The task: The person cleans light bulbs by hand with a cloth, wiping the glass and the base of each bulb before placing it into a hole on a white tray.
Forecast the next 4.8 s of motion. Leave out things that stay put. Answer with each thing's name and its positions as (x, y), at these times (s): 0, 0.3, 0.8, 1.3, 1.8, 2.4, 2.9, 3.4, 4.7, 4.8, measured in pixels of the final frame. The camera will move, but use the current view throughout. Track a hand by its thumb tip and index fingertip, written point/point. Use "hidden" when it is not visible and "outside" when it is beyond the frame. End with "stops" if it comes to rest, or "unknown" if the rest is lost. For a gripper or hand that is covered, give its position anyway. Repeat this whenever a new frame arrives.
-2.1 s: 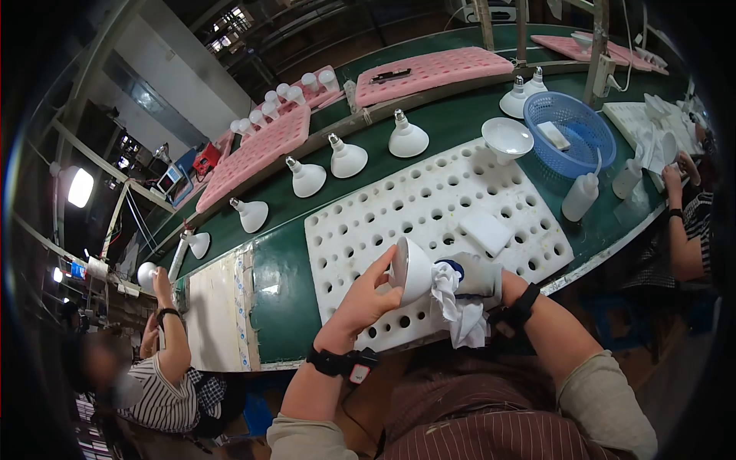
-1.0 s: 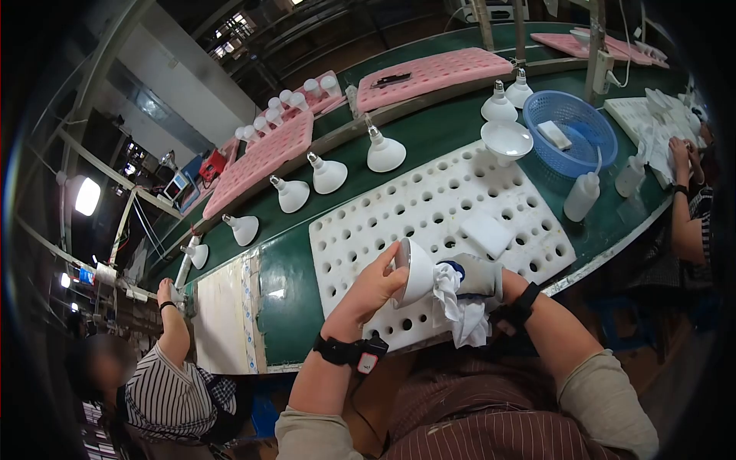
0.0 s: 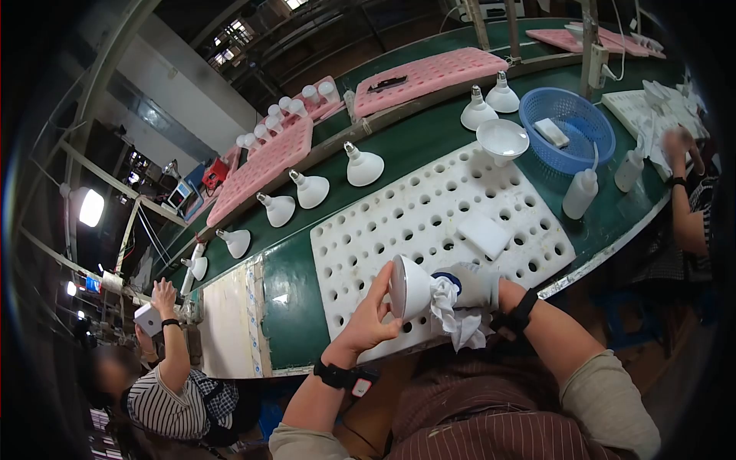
white reflector light bulb: (412, 287) (414, 290) (412, 293) (425, 263) (429, 259) (418, 296) (420, 297) (420, 281) (415, 292) (417, 289)
white wiping cloth: (458, 317) (447, 322) (452, 321) (471, 304) (475, 301) (447, 321) (453, 323) stops
left hand: (401, 318)/(390, 263) (400, 278)/(397, 258) (401, 326)/(392, 265) (413, 295)/(424, 227) (407, 297)/(424, 223) (407, 277)/(403, 252) (407, 332)/(393, 268) (413, 316)/(394, 264) (404, 325)/(388, 272) (407, 315)/(390, 269)
right hand: (435, 305)/(432, 293) (433, 309)/(431, 289) (437, 308)/(431, 288) (452, 289)/(443, 281) (460, 287)/(449, 279) (438, 310)/(432, 289) (442, 309)/(436, 290) (438, 300)/(437, 285) (438, 308)/(435, 289) (438, 308)/(435, 289)

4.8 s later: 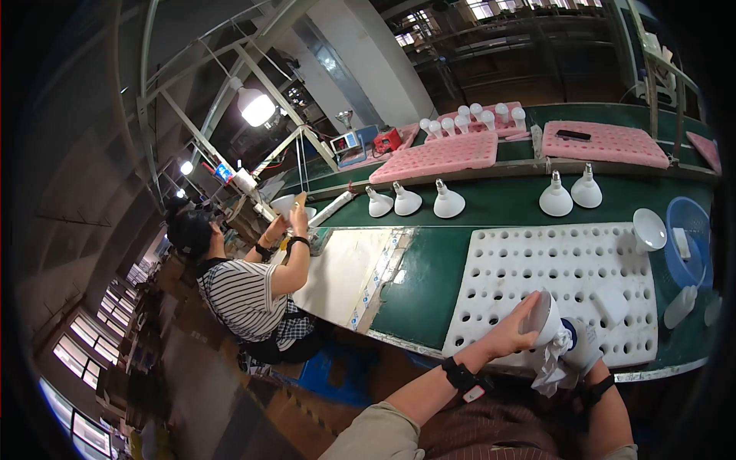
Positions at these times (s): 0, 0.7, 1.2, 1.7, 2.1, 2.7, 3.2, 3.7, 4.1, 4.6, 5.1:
white reflector light bulb: (546, 320) (543, 322) (545, 320) (544, 319) (547, 318) (549, 318) (543, 325) (557, 324) (563, 325) (568, 343) (564, 328)
white wiping cloth: (552, 365) (550, 364) (551, 366) (550, 364) (552, 364) (551, 365) (552, 366) (559, 367) (557, 373) (567, 386) (559, 376)
left hand: (531, 335)/(535, 293) (528, 339)/(535, 290) (530, 340)/(535, 289) (527, 344)/(537, 291) (539, 330)/(538, 290) (543, 328)/(541, 289) (527, 353)/(539, 296) (549, 343)/(559, 288) unknown
right hand: (551, 344)/(556, 328) (551, 342)/(554, 325) (552, 342)/(557, 326) (552, 343)/(557, 327) (551, 342)/(556, 326) (552, 344)/(557, 328) (552, 345)/(556, 332) (557, 347)/(559, 333) (556, 342)/(562, 330) (563, 363)/(561, 348) (560, 350)/(567, 328)

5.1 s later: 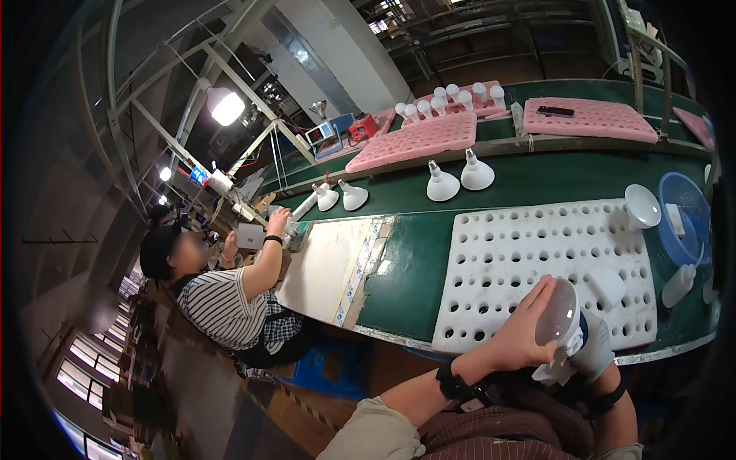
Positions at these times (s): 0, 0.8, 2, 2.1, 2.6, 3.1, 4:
white reflector light bulb: (559, 316) (557, 320) (551, 305) (551, 306) (547, 311) stops
left hand: (545, 343)/(547, 275) (548, 348)/(553, 293) (543, 316)/(541, 287) (543, 308)/(539, 281) (535, 328)/(541, 287) (529, 339)/(541, 288) (539, 323)/(537, 289)
right hand: (555, 339)/(561, 315) (554, 353)/(561, 327) (554, 337)/(552, 325) stops

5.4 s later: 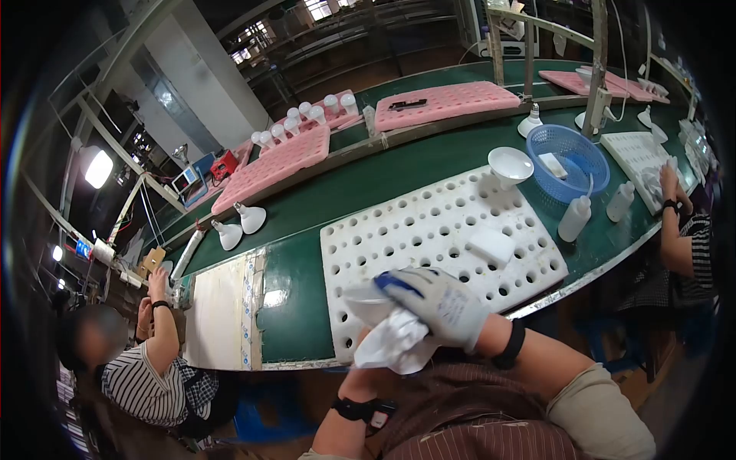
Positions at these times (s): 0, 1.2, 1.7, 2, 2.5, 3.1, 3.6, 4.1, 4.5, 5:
white reflector light bulb: (368, 304) (401, 283) (415, 289) (414, 289) (420, 287) (397, 296) (396, 332) (433, 297) (436, 304) (420, 303)
white wiping cloth: (394, 343) (426, 337) (461, 326) (458, 318) (464, 318) (441, 332) (371, 275) (389, 270) stops
white sponge block: (491, 245) (491, 245) (491, 245) (491, 245) (491, 245) (491, 245) (491, 245) (490, 244) (447, 269) (462, 272)
left hand: (394, 324)/(397, 314) (436, 327)/(418, 300) (386, 292)/(388, 273) (397, 285)/(406, 267) (395, 300)/(409, 266) (426, 326)/(425, 300) (430, 325)/(424, 291) (438, 317)/(444, 299) (442, 322)/(445, 302) (433, 316)/(432, 291)
right hand: (414, 319)/(391, 281) (412, 324)/(401, 305) (439, 312)/(431, 307) (435, 307)/(425, 304) (453, 294)/(442, 293) (441, 335)/(430, 322) (369, 273)/(372, 255) (492, 258)/(489, 237) (458, 283)/(444, 259) (468, 280)/(456, 269)

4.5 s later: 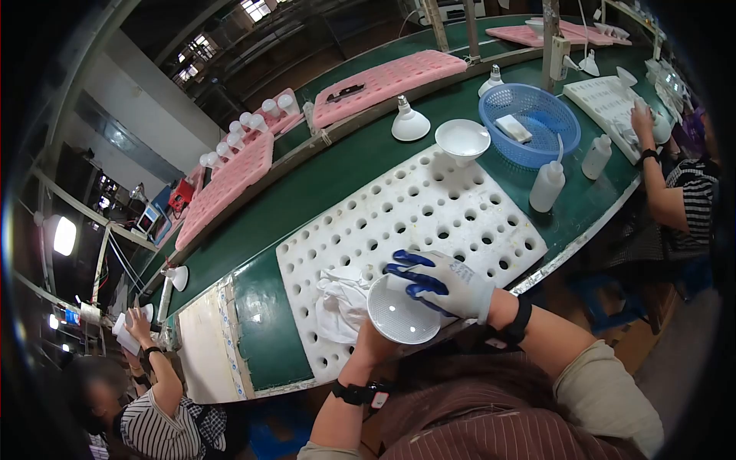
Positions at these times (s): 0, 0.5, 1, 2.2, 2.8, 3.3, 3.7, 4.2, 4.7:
white reflector light bulb: (403, 310) (380, 318) (387, 294) (372, 312) (364, 308) (365, 306) (375, 305) stops
white sponge block: (399, 279) (419, 278) (429, 279) (404, 283) (381, 316) (383, 286) (423, 254) (431, 250) (431, 250)
left hand: (412, 327)/(412, 307) (395, 329)/(392, 301) (402, 339)/(351, 269) (394, 343)/(343, 289) (388, 338)/(344, 287) stops
right hand: (414, 293)/(395, 269) (427, 287)/(414, 274) (442, 293)/(431, 263) (412, 299)/(398, 273) (393, 331)/(381, 308) (389, 305)/(381, 284) (432, 252)/(421, 228) (540, 216)/(566, 189) (534, 195)/(557, 176)

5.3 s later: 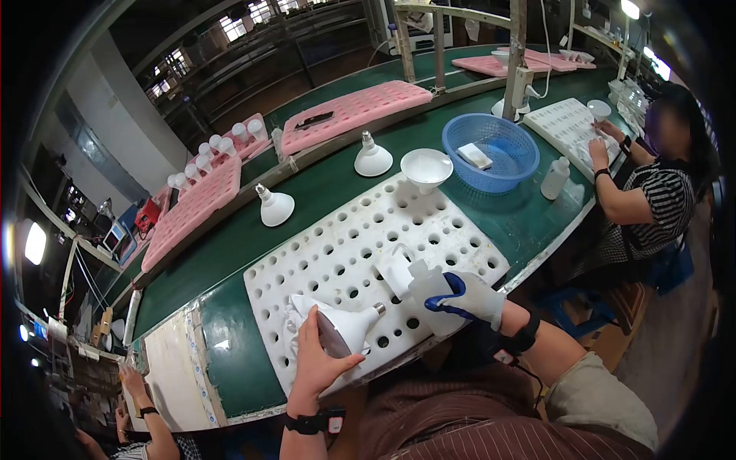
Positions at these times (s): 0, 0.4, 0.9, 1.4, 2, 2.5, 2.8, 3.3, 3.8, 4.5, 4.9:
white reflector light bulb: (346, 329) (347, 329) (349, 327) (347, 325) (342, 326) (338, 327) (344, 327) (340, 337) (349, 344) (362, 339) (365, 339)
white sponge block: (396, 271) (396, 271) (396, 271) (396, 271) (394, 276) (356, 339) (362, 316) (358, 326) (360, 331) (380, 315) (384, 316)
translucent squeeze bottle: (435, 299) (433, 306) (475, 265) (518, 199) (507, 210) stops
right hand: (430, 304)/(432, 289) (427, 310)/(429, 299) (472, 268)/(469, 248) (520, 209)/(524, 197) (409, 276)/(407, 239) (374, 339)/(359, 312) (381, 322)/(368, 299) (373, 339)/(358, 312) (375, 348)/(358, 324) (391, 332)/(378, 306) (394, 332)/(378, 308)

